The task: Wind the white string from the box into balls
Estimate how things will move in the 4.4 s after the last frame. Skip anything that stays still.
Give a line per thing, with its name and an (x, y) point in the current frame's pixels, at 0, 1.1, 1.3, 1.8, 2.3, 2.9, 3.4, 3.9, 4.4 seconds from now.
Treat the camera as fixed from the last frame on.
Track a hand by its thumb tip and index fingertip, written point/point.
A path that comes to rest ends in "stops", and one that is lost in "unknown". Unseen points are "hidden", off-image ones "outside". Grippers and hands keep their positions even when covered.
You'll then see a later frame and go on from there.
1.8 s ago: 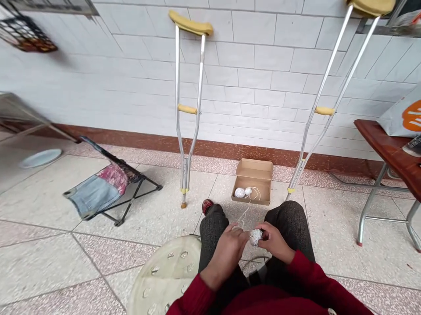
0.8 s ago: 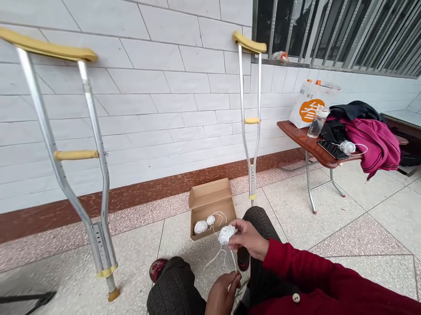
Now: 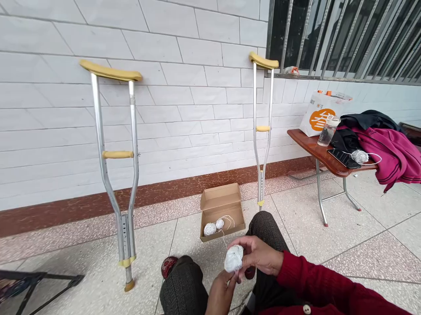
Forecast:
large ball of white string: (234, 258) (239, 251) (245, 277) (240, 257) (241, 227) (242, 229) (238, 237) (240, 235) (242, 222)
left hand: (240, 268)/(239, 282) (243, 272)/(245, 285) (235, 271)/(237, 280) (234, 264)/(238, 276) (232, 267)/(234, 282) (229, 260)/(229, 272) (230, 249)/(229, 236) (242, 251)/(244, 265) (230, 259)/(229, 254)
right hand: (234, 267)/(229, 247) (242, 258)/(240, 246) (247, 286)/(244, 276) (241, 262)/(239, 255) (242, 231)/(240, 227) (243, 238)/(236, 224) (239, 244)/(232, 232) (242, 241)/(238, 236) (243, 230)/(238, 222)

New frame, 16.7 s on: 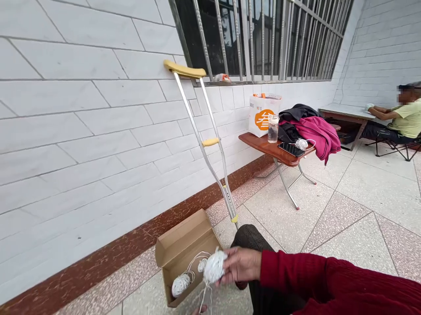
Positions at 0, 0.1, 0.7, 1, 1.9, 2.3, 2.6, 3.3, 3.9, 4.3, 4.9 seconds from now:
large ball of white string: (215, 267) (220, 252) (225, 211) (203, 246) (209, 295) (214, 281) (221, 272) (226, 274) (221, 290) (217, 290) (213, 240)
right hand: (220, 270)/(216, 267) (223, 257)/(221, 253) (225, 216)/(224, 212) (206, 251)/(202, 239) (216, 301)/(209, 287) (216, 284)/(217, 273) (224, 281)/(224, 266) (229, 284)/(229, 269) (224, 294)/(219, 285) (221, 294)/(211, 283) (211, 248)/(216, 236)

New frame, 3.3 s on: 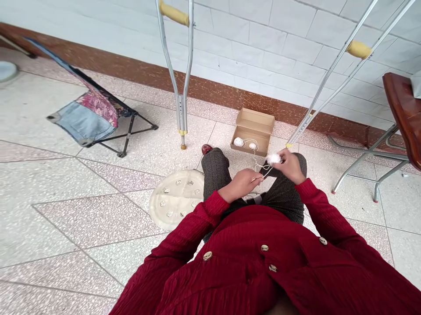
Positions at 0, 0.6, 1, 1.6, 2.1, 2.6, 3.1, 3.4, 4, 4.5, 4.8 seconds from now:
large ball of white string: (274, 158) (275, 160) (276, 157) (286, 134) (263, 165) (285, 139) (295, 130) (269, 136) (294, 115) (312, 102) (269, 120)
left hand: (263, 178)/(261, 185) (260, 170)/(260, 179) (251, 159)/(255, 164) (258, 170)/(256, 177) (251, 152)/(249, 157) (255, 158)/(257, 164) (246, 153)/(248, 154) (266, 147)/(269, 141) (245, 155)/(246, 162) (241, 140)/(244, 138) (267, 135)/(271, 127)
right hand: (272, 164)/(277, 158) (277, 164)/(274, 157) (280, 161)/(273, 151) (282, 136)/(288, 134) (265, 171)/(262, 160) (287, 148)/(285, 134) (296, 136)/(293, 129) (271, 144)/(271, 132) (292, 120)/(294, 111) (309, 113)/(312, 96) (269, 126)/(270, 114)

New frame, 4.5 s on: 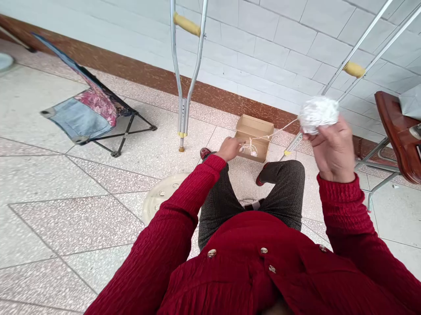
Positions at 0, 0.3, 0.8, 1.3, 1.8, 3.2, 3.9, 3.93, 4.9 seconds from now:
large ball of white string: (318, 115) (276, 128) (271, 137) (261, 156) (266, 134) (266, 136) (268, 149) (270, 145) (273, 138)
left hand: (244, 145)/(246, 144) (271, 142)/(275, 135) (264, 160)/(261, 170) (252, 151)/(252, 158) (247, 156)/(244, 166) (256, 163)/(254, 173) (255, 153)/(253, 162) (256, 155)/(254, 163) (260, 158)/(258, 166)
right hand: (315, 124)/(317, 109) (276, 134)/(276, 123) (270, 145)/(270, 135) (263, 164)/(261, 151) (268, 138)/(267, 130) (265, 143)/(267, 133) (271, 156)/(266, 138) (272, 152)/(267, 136) (271, 147)/(272, 136)

